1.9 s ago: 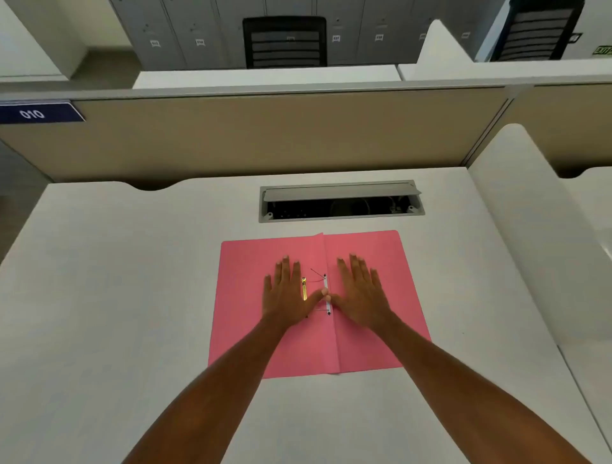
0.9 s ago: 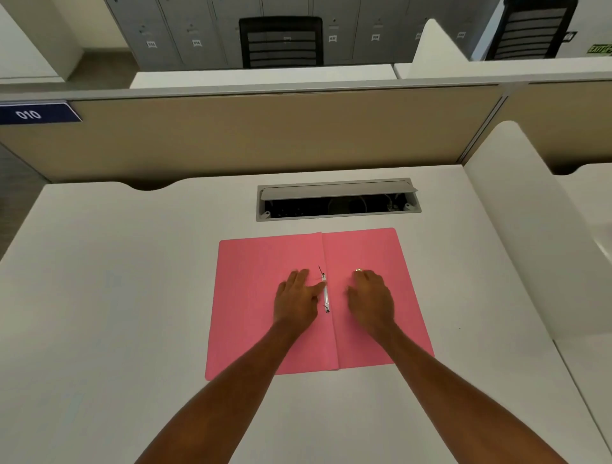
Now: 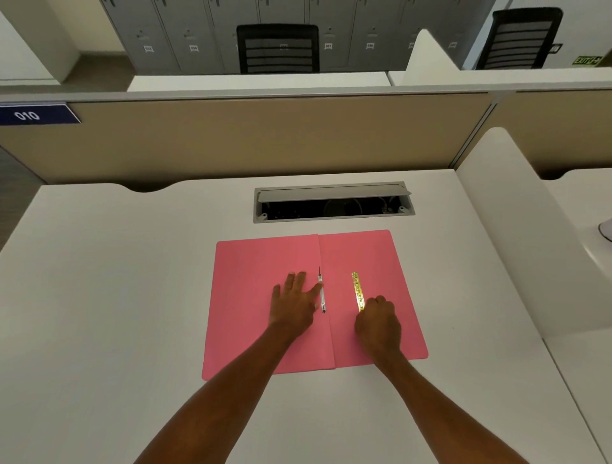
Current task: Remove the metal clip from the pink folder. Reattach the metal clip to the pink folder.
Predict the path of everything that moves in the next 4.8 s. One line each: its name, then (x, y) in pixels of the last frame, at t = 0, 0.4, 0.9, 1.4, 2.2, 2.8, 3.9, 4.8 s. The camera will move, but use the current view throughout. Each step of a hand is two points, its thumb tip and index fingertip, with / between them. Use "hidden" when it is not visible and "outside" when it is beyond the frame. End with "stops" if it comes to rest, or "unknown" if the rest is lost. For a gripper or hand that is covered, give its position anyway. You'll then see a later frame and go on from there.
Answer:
gold metal clip bar: (359, 294) (362, 297) (360, 303) (359, 302) (359, 301) (360, 300) (319, 295) (323, 291)
left hand: (314, 304)/(318, 280) (315, 303)/(318, 279) (317, 305)/(318, 280) (318, 306)/(318, 280) (318, 307)/(319, 281) (314, 308)/(328, 299) (301, 312)/(306, 314) (299, 291)/(327, 308)
right hand: (364, 311)/(369, 309) (370, 311)/(376, 316) (382, 318)/(380, 313) (369, 316)/(373, 316) (366, 316)/(370, 317) (365, 318)/(370, 323) (323, 315)/(322, 310) (329, 308)/(326, 304)

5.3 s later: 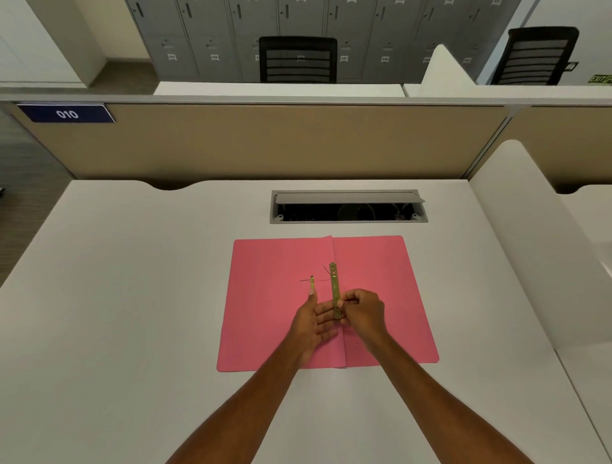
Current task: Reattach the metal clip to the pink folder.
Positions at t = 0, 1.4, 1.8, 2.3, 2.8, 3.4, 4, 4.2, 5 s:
left hand: (314, 290)/(341, 307) (307, 264)/(335, 280) (314, 264)/(334, 275) (325, 301)/(330, 272) (333, 301)/(331, 278) (333, 299)/(332, 282) (333, 301)/(331, 282) (335, 301)/(332, 282) (338, 306)/(332, 282)
right hand: (342, 306)/(339, 303) (345, 311)/(340, 306) (345, 309)/(341, 306) (342, 307)/(340, 296) (337, 302)/(338, 288) (343, 305)/(338, 306) (340, 302)/(337, 310) (342, 311)/(339, 315) (340, 321)/(342, 315)

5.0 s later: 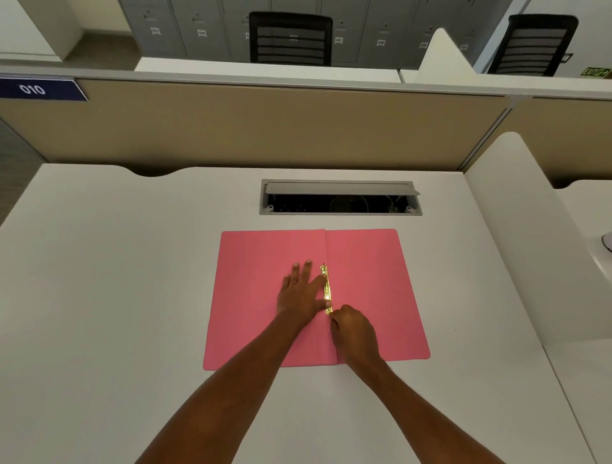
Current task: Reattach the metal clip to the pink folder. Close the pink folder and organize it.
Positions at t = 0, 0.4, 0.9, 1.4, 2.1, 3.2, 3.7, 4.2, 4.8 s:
left hand: (330, 302)/(324, 276) (323, 299)/(324, 277) (323, 297)/(323, 272) (322, 300)/(320, 268) (323, 300)/(323, 270) (315, 302)/(322, 271) (292, 327)/(279, 300) (239, 349)/(214, 339) (203, 321)/(213, 340)
right hand: (331, 317)/(333, 311) (325, 323)/(330, 323) (331, 277)/(326, 250) (332, 267)/(332, 263) (330, 267)/(332, 266) (319, 360)/(340, 322) (322, 369)/(338, 334) stops

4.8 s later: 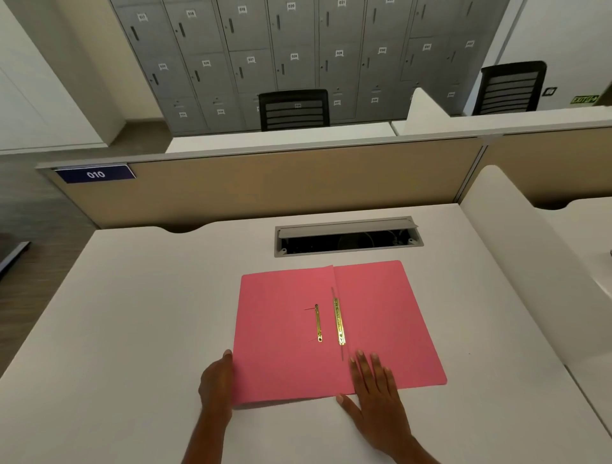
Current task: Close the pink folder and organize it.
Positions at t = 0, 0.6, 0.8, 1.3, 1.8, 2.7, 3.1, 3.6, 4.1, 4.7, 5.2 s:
pink folder: (335, 330) (337, 322) (351, 320) (377, 310) (379, 323) (385, 319) (359, 297) (258, 263) (230, 253) stops
left hand: (227, 355)/(237, 374) (232, 326)/(272, 328) (290, 323)/(318, 327) (382, 380)/(361, 343) (361, 389)/(354, 359) (371, 377)/(362, 361) (330, 353)/(324, 336) (232, 320)/(223, 308) (203, 297)/(194, 288) (206, 293)/(195, 283) (204, 272)/(199, 271)
right hand: (339, 399)/(353, 364) (345, 384)/(359, 349) (359, 342)/(354, 340) (424, 317)/(388, 316) (407, 329)/(433, 319) (387, 368)/(411, 340) (385, 348)/(408, 334) (307, 314)/(304, 312) (268, 291)/(264, 291) (268, 291)/(269, 288) (263, 289)/(275, 281)

